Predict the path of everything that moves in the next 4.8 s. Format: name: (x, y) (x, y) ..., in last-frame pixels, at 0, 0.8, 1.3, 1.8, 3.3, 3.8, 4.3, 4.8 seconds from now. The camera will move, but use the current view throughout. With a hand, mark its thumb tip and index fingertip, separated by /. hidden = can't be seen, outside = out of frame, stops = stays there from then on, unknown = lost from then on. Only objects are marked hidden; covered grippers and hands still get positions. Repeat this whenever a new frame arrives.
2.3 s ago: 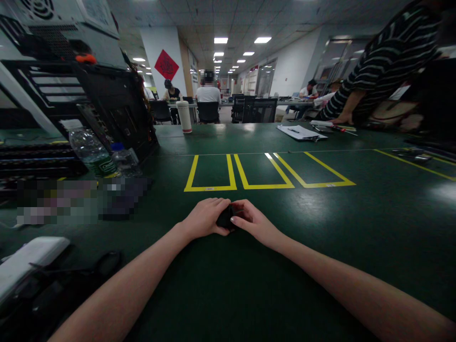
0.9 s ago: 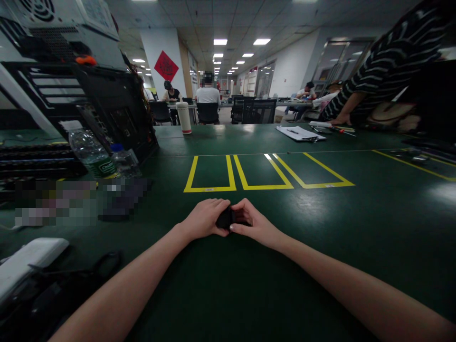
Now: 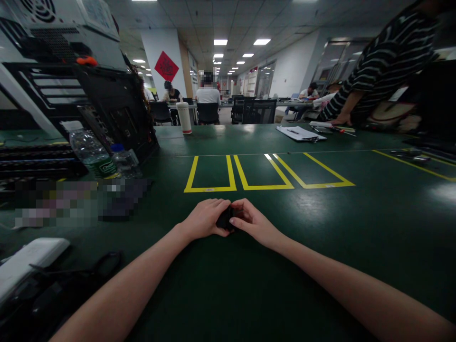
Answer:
right hand: (233, 221)/(231, 210) (234, 229)/(232, 212) (233, 225)/(231, 211) (233, 219)/(230, 209) (233, 226)/(233, 214) (234, 231)/(233, 212) (234, 226)/(231, 212) (235, 221)/(236, 206)

